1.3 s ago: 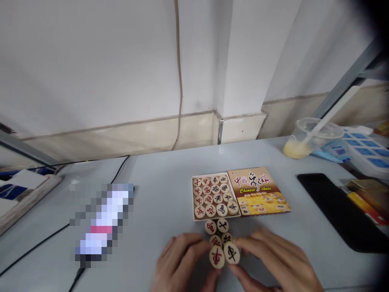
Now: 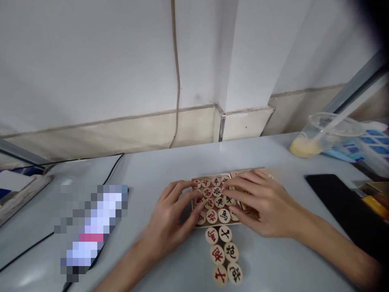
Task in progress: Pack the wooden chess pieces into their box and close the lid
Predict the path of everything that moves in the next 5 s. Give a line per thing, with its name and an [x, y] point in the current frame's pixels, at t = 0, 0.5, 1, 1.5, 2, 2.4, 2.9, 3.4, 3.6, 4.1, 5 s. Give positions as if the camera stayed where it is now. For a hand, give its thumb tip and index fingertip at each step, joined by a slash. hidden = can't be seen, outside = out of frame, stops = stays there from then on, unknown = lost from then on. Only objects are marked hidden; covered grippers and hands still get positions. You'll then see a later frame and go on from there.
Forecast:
wooden chess piece, red elephant character: [218, 255] [218, 255] [218, 255] [222, 264] [215, 231] [208, 201] stops
wooden chess piece, black cannon character: [232, 252] [232, 252] [232, 252] [235, 259] [230, 228] [221, 198] [222, 202] stops
left hand: [198, 205]/[205, 196] [197, 203]/[203, 199] [190, 210]/[196, 212] [217, 269]/[217, 257] [211, 240]/[215, 225] [206, 208]/[209, 195] [204, 212]/[208, 199] [205, 205]/[211, 194] [202, 204]/[211, 198] [195, 213]/[201, 213] [208, 242]/[208, 235]
right hand: [234, 206]/[223, 196] [233, 203]/[226, 200] [243, 206]/[235, 203] [245, 263]/[240, 256] [238, 237]/[234, 225] [227, 205]/[223, 194] [229, 207]/[222, 197] [228, 201]/[221, 197] [228, 202]/[220, 201] [234, 206]/[230, 209] [233, 243]/[230, 236]

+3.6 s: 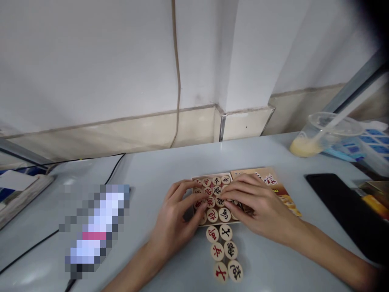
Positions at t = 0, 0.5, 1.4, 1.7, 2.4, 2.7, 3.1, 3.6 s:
wooden chess piece, red horse character: [212, 234] [212, 234] [213, 233] [213, 235] [207, 194] [210, 204] [199, 192] [198, 193]
wooden chess piece, black advisor character: [226, 232] [226, 232] [225, 232] [224, 232] [220, 192] [223, 203] [227, 186] [227, 188]
left hand: [203, 203]/[211, 197] [196, 212]/[202, 211] [209, 241]/[208, 234] [211, 243]/[211, 233] [205, 203]/[203, 191] [208, 210]/[205, 197] [198, 195]/[198, 185] [196, 195]/[203, 187]
right hand: [228, 201]/[220, 200] [234, 205]/[230, 208] [233, 241]/[230, 234] [232, 239]/[229, 233] [226, 199]/[227, 192] [227, 206]/[227, 198] [232, 189]/[230, 180] [233, 190]/[225, 183]

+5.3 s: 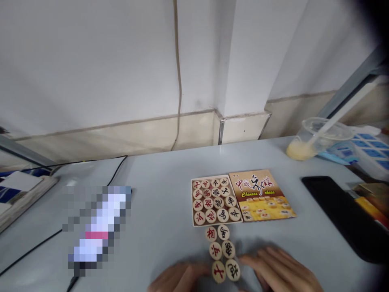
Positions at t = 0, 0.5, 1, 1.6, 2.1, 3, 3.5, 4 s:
wooden chess piece, red advisor character: [219, 272] [218, 265] [218, 258] [208, 199] [205, 188] [206, 193] stops
wooden chess piece, black cannon character: [233, 270] [233, 264] [233, 257] [219, 196] [222, 184] [219, 189] [217, 192] [216, 193]

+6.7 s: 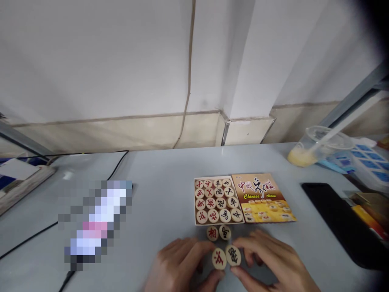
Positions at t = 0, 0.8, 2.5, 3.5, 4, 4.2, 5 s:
wooden chess piece, red soldier character: [219, 259] [196, 181] [199, 182] stops
wooden chess piece, black elephant character: [233, 255] [228, 177] [227, 181] stops
wooden chess piece, red elephant character: [213, 234] [213, 234] [213, 234] [211, 205] [210, 192] [210, 195] [208, 182]
wooden chess piece, black horse character: [226, 233] [226, 233] [226, 233] [227, 241] [223, 189] [221, 191] [218, 181]
left hand: [218, 266]/[215, 253] [196, 184]/[197, 178] [206, 236]/[201, 250] unknown
right hand: [238, 260]/[237, 253] [232, 182]/[227, 173] [237, 238]/[236, 247] [237, 244]/[233, 236] [226, 192]/[226, 183] [227, 197]/[224, 186] [226, 186]/[218, 177]

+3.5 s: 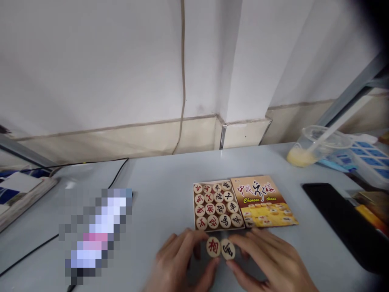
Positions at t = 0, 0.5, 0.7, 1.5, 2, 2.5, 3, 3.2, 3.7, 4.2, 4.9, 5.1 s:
wooden chess piece, red elephant character: [211, 211] [210, 198] [209, 201] [207, 187] [207, 188] [207, 188] [207, 188] [207, 188] hidden hidden hidden hidden
wooden chess piece, black horse character: [228, 249] [221, 194] [220, 196] [217, 186] [216, 187] [216, 187] [216, 187] [216, 187] hidden hidden hidden hidden
yellow printed Chinese chess box lid: [263, 201] [263, 201] [263, 201] [263, 201] [263, 201] [263, 201] [267, 213] [266, 213] [223, 203] [218, 205] stops
right hand: [238, 252]/[233, 244] [225, 198]/[224, 189] [226, 202]/[222, 192] [225, 191]/[217, 182] [229, 194]/[218, 187] [264, 212]/[258, 191] [256, 244]/[268, 214] [257, 239]/[268, 211] [231, 238]/[239, 200] [241, 237]/[239, 209] [239, 234]/[233, 208] [240, 234]/[234, 209]

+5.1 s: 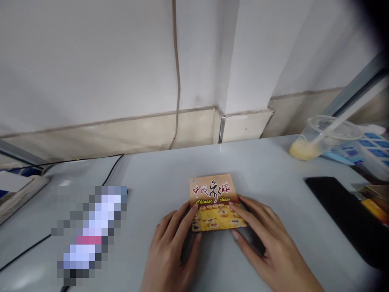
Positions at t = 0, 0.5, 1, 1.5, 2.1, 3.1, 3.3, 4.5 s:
right hand: [240, 231]/[233, 206] [242, 231]/[233, 208] [241, 233]/[234, 208] [242, 233]/[234, 207] [239, 228]/[242, 197] [240, 230]/[240, 202] stops

